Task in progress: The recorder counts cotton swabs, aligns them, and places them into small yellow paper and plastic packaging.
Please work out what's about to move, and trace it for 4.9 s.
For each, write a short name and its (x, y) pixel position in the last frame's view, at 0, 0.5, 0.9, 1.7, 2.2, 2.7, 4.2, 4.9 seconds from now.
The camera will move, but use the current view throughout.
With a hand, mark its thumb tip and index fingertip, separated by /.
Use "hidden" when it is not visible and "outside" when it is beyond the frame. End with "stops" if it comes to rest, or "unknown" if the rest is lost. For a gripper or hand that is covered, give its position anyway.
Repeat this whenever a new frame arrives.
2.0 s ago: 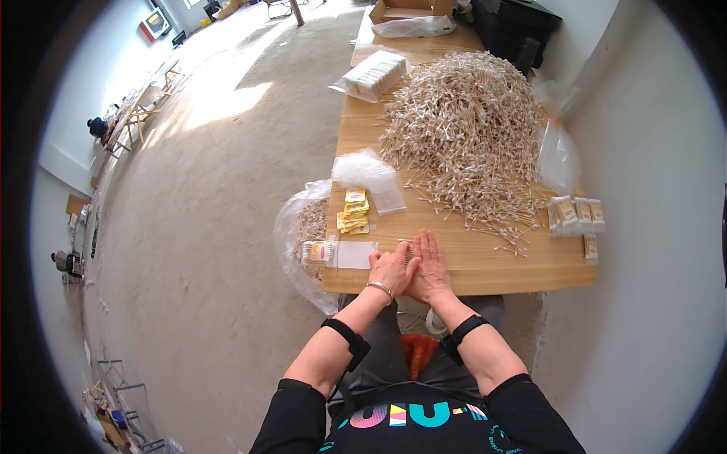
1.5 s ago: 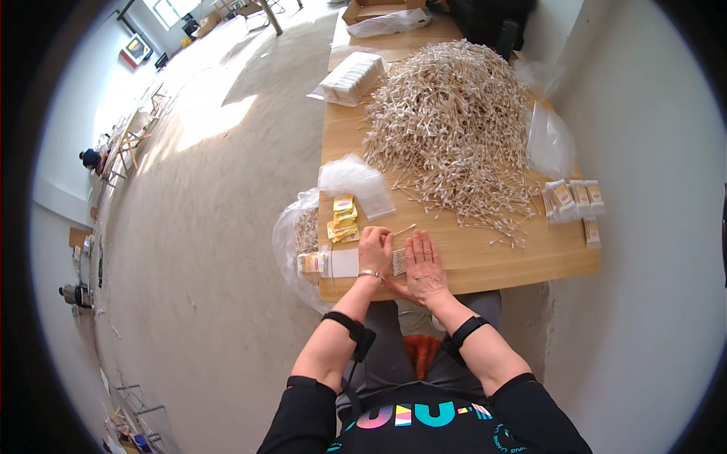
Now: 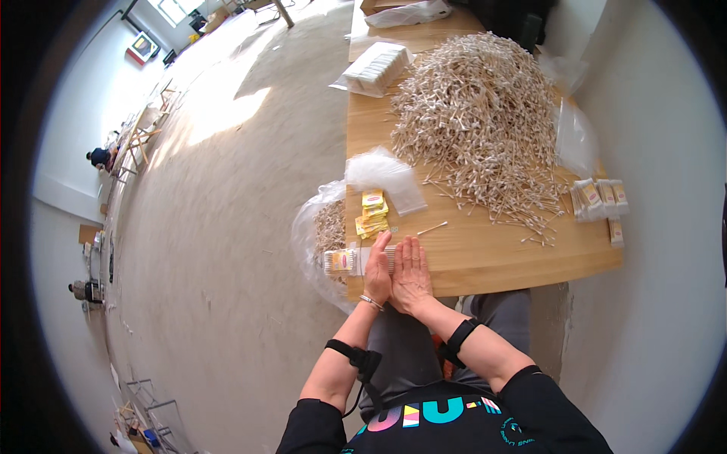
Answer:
bunch of cotton swabs: (392, 259) (374, 259) (362, 260) hidden hidden hidden hidden hidden
left hand: (382, 251)/(386, 234) (336, 247)/(333, 240) (336, 246)/(340, 239) (337, 243)/(346, 235) (327, 256)/(328, 250) (348, 259)/(351, 263) (343, 260)/(349, 259) (340, 250)/(342, 246)

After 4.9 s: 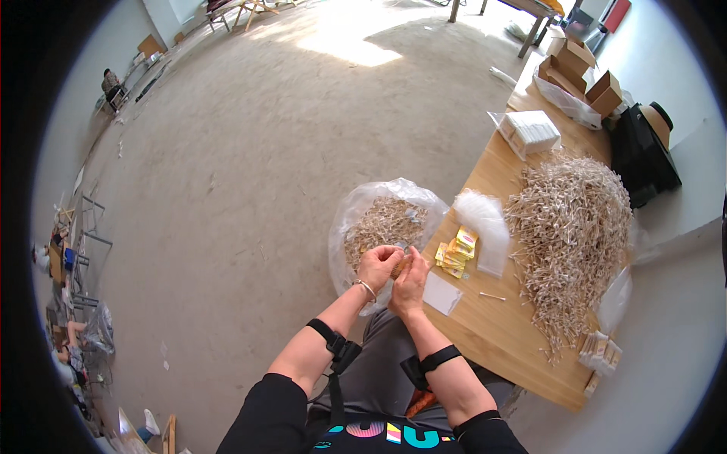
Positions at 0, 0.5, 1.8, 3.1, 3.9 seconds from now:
yellow-labeled cotton swab packet: (400, 263) (403, 256) hidden (480, 359) (474, 353)
left hand: (401, 254)/(403, 250) (406, 251)/(403, 257) (454, 388)/(462, 383) (480, 373)/(482, 370) (477, 371)/(485, 363)
right hand: (406, 263)/(412, 248) (403, 263)/(416, 246) (461, 364)/(468, 357) (487, 372)/(495, 372) (485, 360)/(488, 352)

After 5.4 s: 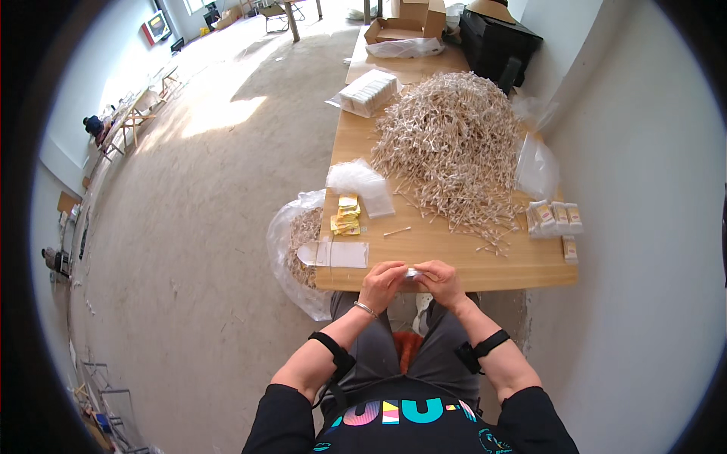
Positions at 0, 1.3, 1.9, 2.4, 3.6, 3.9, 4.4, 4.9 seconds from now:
left hand: (403, 277)/(404, 269) (402, 276)/(402, 263) (403, 273)/(403, 262) (400, 270)/(400, 261) (402, 265)/(402, 263) stops
right hand: (416, 277)/(416, 268) (411, 275)/(413, 262) (412, 272)/(411, 262) (410, 269)/(412, 259) (412, 265)/(422, 262) (413, 266)/(412, 261) (415, 261)/(413, 264) (410, 266)/(409, 258)

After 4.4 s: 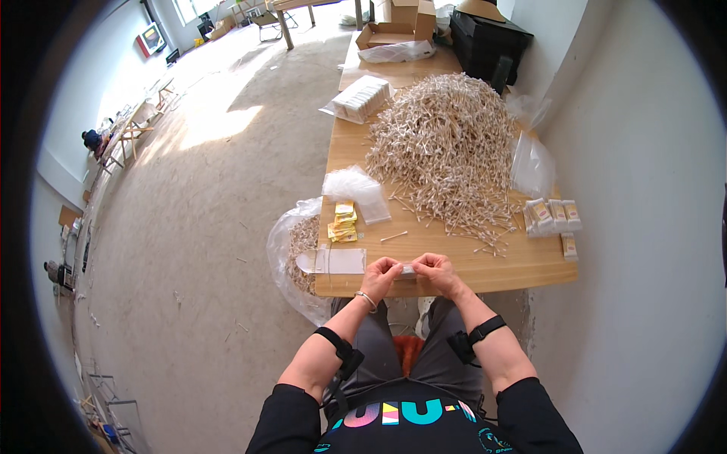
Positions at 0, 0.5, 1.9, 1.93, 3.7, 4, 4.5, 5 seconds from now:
yellow-labeled cotton swab packet: (407, 271) (406, 270) (481, 249) (489, 248) (569, 245) stops
small clear plastic bag: hidden hidden hidden hidden (379, 207) (391, 200) (353, 241) (327, 248)
left hand: (400, 266)/(400, 268) (399, 267)/(399, 262) (387, 273)/(387, 278) (385, 273)/(385, 277) (398, 281)/(397, 282) (397, 280)/(397, 280) (352, 258)/(350, 253) (328, 257)/(331, 258)
right hand: (413, 266)/(411, 268) (407, 270)/(406, 263) (485, 257)/(485, 258) (494, 258)/(494, 259) (389, 223)/(388, 223) (401, 210)/(400, 211) (358, 257)/(363, 257) (336, 262)/(342, 261)

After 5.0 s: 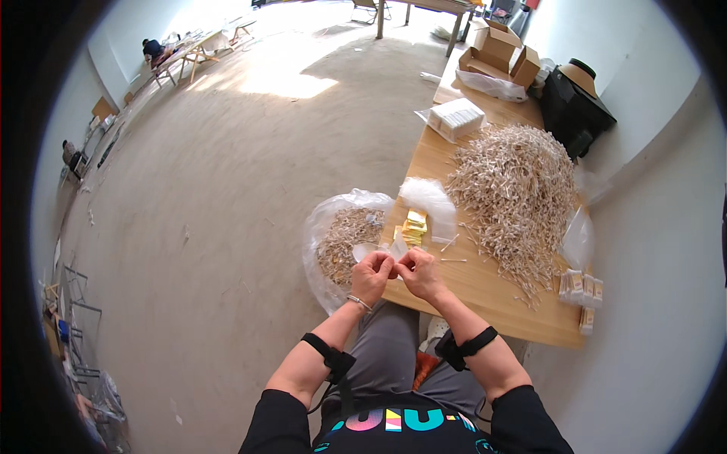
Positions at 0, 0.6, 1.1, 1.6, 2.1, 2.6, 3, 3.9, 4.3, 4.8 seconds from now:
single cotton swab: (453, 260) (453, 260) (453, 260) (453, 260) (453, 260) (453, 260) (453, 260) (451, 273) (450, 280) (467, 282)
small clear plastic bag: (395, 249) (372, 238) (353, 248) (334, 238) (339, 237) (348, 248) (358, 251) (368, 255) stops
left hand: (391, 258)/(392, 259) (374, 256)/(372, 257) (365, 258)/(358, 254) (347, 261)/(343, 256) (345, 253)/(347, 254) (361, 263)/(357, 261) (371, 271)/(352, 264) (446, 272)/(461, 257) (437, 239)/(438, 218) (444, 288)/(450, 281)
right hand: (395, 264)/(401, 266) (389, 252)/(395, 254) (368, 253)/(372, 253) (356, 246)/(360, 248) (361, 247)/(364, 246) (369, 245)/(368, 244) (381, 248)/(376, 242) (457, 286)/(455, 279) (454, 289)/(454, 281) (474, 283)/(482, 274)

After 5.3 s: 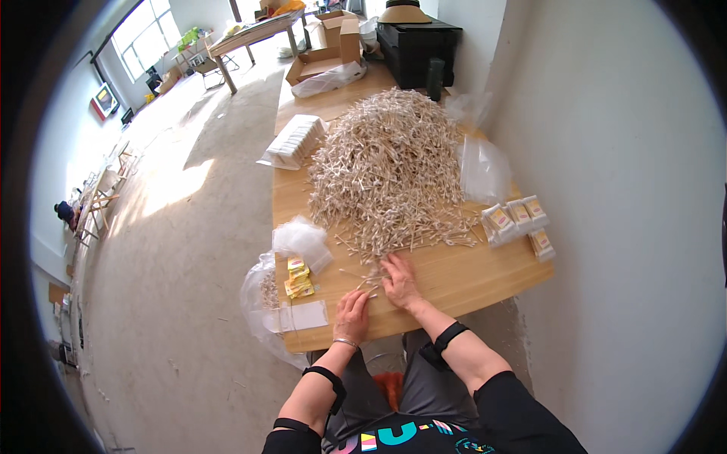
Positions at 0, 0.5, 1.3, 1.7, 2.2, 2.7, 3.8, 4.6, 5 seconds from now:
bunch of cotton swabs: (371, 279) (367, 293) (379, 294) (371, 292) (375, 289) (373, 294) (373, 294) (376, 303) (371, 307)
left hand: (366, 304)/(366, 294) (367, 307)/(371, 300) (368, 309)/(372, 301) (367, 302)/(360, 286) (367, 300)/(364, 292) (367, 301)/(365, 294) (375, 309)/(358, 287) (386, 322)/(359, 288) (384, 320)/(346, 287)
right hand: (384, 278)/(383, 262) (377, 287)/(373, 277) (397, 269)/(396, 262) (372, 295)/(368, 281) (417, 267)/(417, 263) (398, 275)/(395, 273) (402, 278)/(398, 269) (383, 283)/(381, 279) (376, 290)/(376, 286)

